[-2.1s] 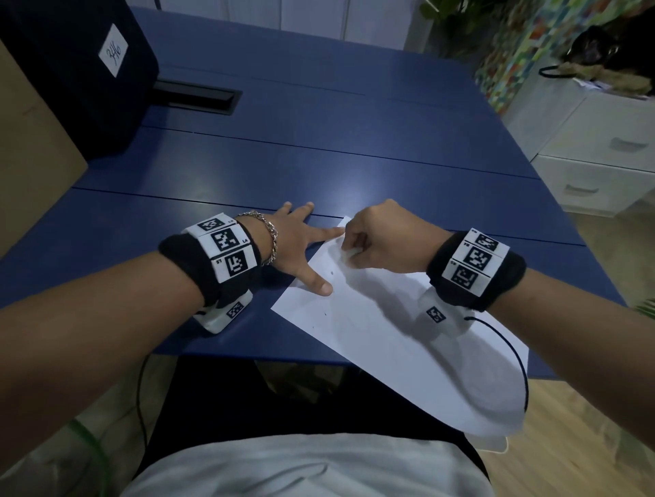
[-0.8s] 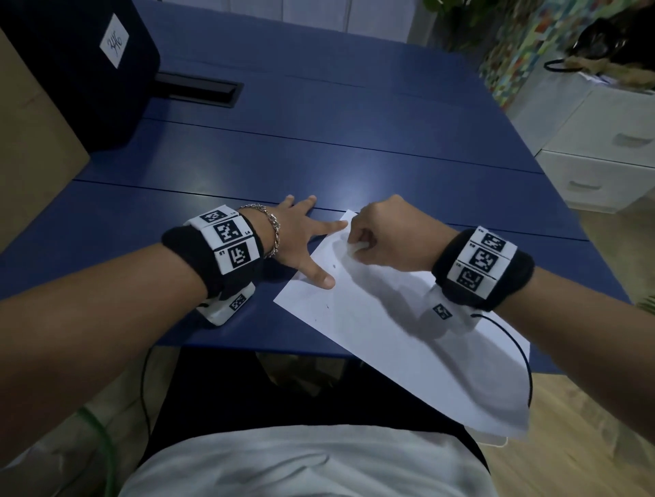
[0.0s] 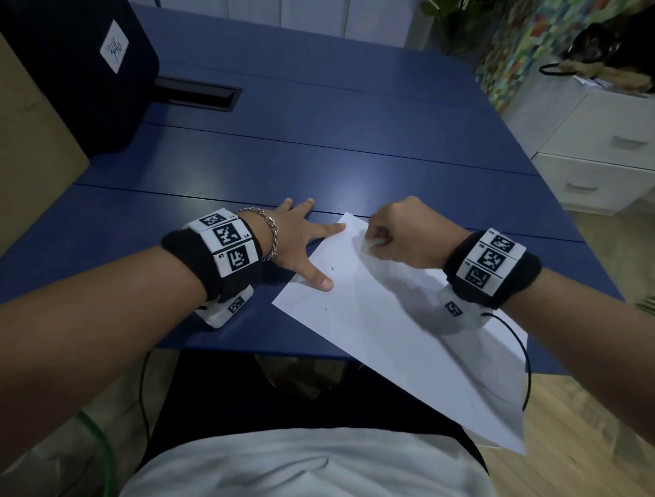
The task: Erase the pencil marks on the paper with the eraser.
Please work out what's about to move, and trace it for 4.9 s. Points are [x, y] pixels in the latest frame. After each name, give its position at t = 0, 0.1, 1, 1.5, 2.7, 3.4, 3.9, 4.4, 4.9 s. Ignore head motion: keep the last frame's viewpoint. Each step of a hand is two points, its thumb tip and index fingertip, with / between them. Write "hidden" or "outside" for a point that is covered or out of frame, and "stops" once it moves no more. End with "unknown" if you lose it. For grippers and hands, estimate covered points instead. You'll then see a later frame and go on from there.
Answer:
white paper sheet: [404, 322] [403, 322] [372, 334] [319, 322] [316, 324] [367, 335] [407, 323] stops
small white eraser: [372, 243] [375, 239] [400, 254] [396, 267] [390, 249] [401, 262] [378, 237] [351, 231] [350, 235]
left hand: [331, 290]/[340, 224] [331, 290]/[341, 224] [317, 260]/[339, 207] [368, 286]/[361, 225] [369, 294]/[362, 227] [348, 273]/[330, 241] [323, 277]/[339, 220] stops
right hand: [378, 249]/[377, 249] [383, 240]/[382, 242] [400, 255]/[408, 254] [397, 270]/[399, 267] [392, 254]/[388, 247] [406, 264]/[404, 263] [383, 243]/[378, 239] [357, 233]/[353, 231] [358, 239]/[352, 233]

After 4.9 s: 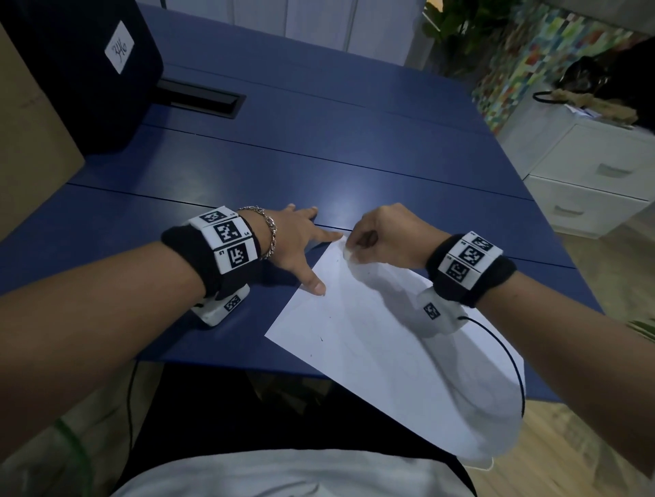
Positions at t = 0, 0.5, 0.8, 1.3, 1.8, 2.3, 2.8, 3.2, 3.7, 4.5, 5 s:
white paper sheet: [401, 344] [404, 344] [397, 347] [406, 331] [399, 331] [401, 331] [400, 333] [400, 332] [401, 335] [377, 361] [377, 360]
small white eraser: [349, 251] [369, 265] [423, 320] [426, 325] [352, 288] [348, 309] [359, 292] [351, 304] [366, 296] [347, 289] [341, 306]
left hand: [324, 296]/[339, 233] [322, 294]/[338, 233] [322, 292]/[339, 232] [320, 296]/[346, 267] [328, 295]/[344, 274] [328, 293]/[348, 272] [326, 295]/[347, 273] [327, 294]/[346, 273] [324, 292]/[347, 273] [325, 345]/[335, 257] [326, 347]/[335, 257]
right hand: [357, 255]/[351, 249] [374, 272]/[368, 263] [430, 333]/[427, 320] [433, 335]/[426, 330] [359, 297]/[352, 297] [353, 319]/[351, 320] [362, 299]/[361, 302] [355, 315]/[353, 314] [370, 310]/[365, 304] [352, 299]/[343, 293] [351, 315]/[345, 316]

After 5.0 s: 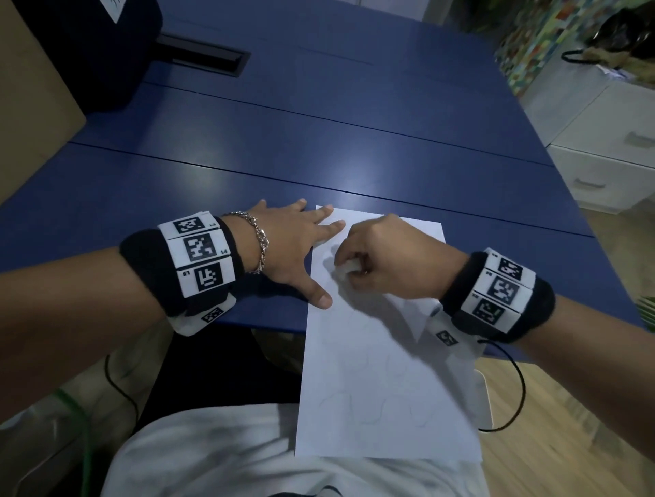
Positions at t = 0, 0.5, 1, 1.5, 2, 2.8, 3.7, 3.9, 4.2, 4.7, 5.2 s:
small white eraser: [347, 267] [357, 240] [378, 247] [372, 252] [372, 246] [361, 262] [374, 260] [399, 261] [395, 259] [380, 247] [375, 262]
left hand: [331, 307]/[342, 220] [332, 307]/[342, 219] [332, 307]/[355, 230] [335, 308]/[356, 224] [338, 308]/[358, 224] [338, 309]/[357, 224] [338, 308]/[360, 226] [337, 306]/[359, 226] [350, 304]/[368, 220] stops
right hand: [358, 276]/[351, 278] [364, 250]/[353, 245] [384, 257]/[372, 248] [382, 262]/[373, 260] [380, 254]/[376, 253] [370, 272]/[376, 275] [383, 269]/[379, 269] [409, 267]/[408, 269] [400, 265]/[393, 264] [389, 254]/[385, 256] [384, 271]/[375, 268]

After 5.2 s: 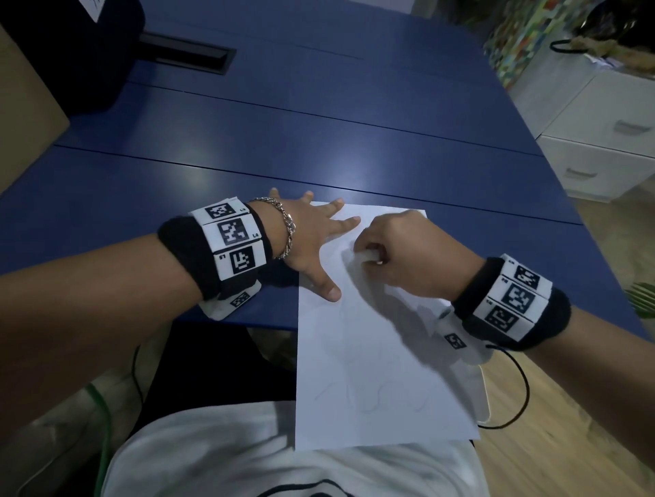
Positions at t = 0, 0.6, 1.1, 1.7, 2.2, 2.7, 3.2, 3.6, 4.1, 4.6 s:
white paper sheet: [377, 312] [376, 313] [375, 312] [376, 312] [374, 319] [373, 321] [375, 319] [376, 319] [343, 308] [346, 305]
small white eraser: [365, 256] [378, 240] [367, 268] [388, 247] [420, 286] [382, 242] [376, 241] [366, 251] [397, 249] [383, 248]
left hand: [341, 300]/[357, 217] [342, 300]/[357, 217] [341, 301]/[357, 218] [341, 299]/[358, 215] [339, 300]/[332, 235] [347, 300]/[369, 210] [349, 298]/[366, 206] [347, 299]/[365, 207] stops
right hand: [375, 265]/[366, 263] [387, 244]/[381, 247] [377, 278]/[372, 280] [397, 256]/[401, 259] [427, 292]/[427, 296] [389, 245]/[383, 247] [385, 247]/[394, 251] [377, 256]/[388, 262] [407, 252]/[398, 257] [391, 256]/[375, 250]

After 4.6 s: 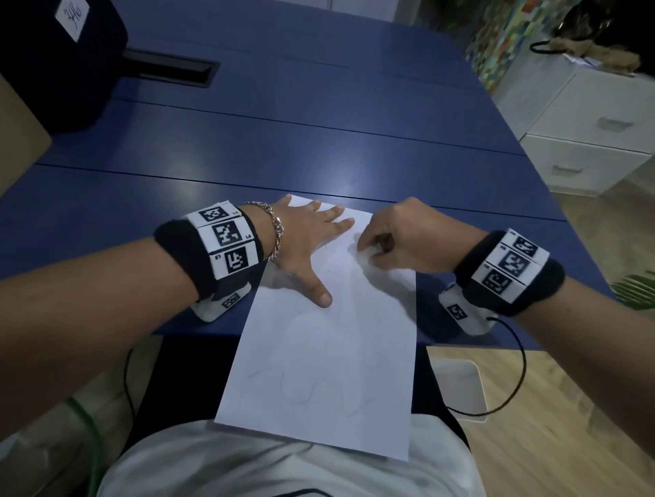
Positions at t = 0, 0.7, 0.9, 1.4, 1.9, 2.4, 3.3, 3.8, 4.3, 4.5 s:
white paper sheet: [334, 310] [333, 311] [334, 310] [334, 310] [334, 310] [349, 309] [357, 311] [358, 310] [342, 311] [312, 310]
small white eraser: [368, 252] [361, 260] [364, 255] [363, 244] [344, 252] [381, 279] [370, 250] [364, 245] [391, 266] [378, 292]
left hand: [331, 302]/[349, 216] [330, 303]/[349, 216] [330, 302]/[349, 215] [332, 302]/[345, 212] [333, 302]/[350, 213] [344, 289]/[338, 219] [335, 295]/[351, 216] [337, 295]/[354, 216] [325, 294]/[350, 217] [322, 291]/[350, 223]
right hand: [376, 260]/[361, 254] [373, 264]/[365, 268] [374, 263]/[366, 265] [372, 251]/[369, 253] [355, 260]/[359, 264] [387, 281]/[378, 277] [379, 253]/[376, 258] [370, 249]/[370, 255] [401, 271]/[390, 270] [382, 297]/[383, 299]

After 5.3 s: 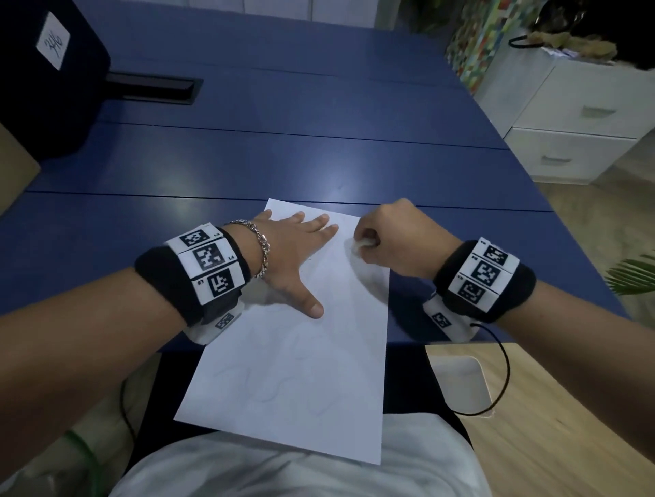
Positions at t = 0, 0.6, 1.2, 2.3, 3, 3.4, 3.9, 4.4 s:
small white eraser: [362, 243] [369, 248] [377, 249] [364, 256] [369, 255] [358, 248] [362, 246] [372, 266]
left hand: [322, 315]/[333, 224] [321, 315]/[343, 232] [321, 318]/[353, 234] [347, 305]/[353, 225] [346, 305]/[352, 226] [346, 305]/[335, 217] [346, 307]/[356, 225] [348, 310]/[359, 228]
right hand: [369, 246]/[368, 251] [374, 253]/[376, 256] [387, 252]/[384, 259] [372, 262]/[364, 263] [376, 258]/[368, 261] [364, 251]/[366, 256] [368, 252]/[361, 252] [377, 268]/[369, 270]

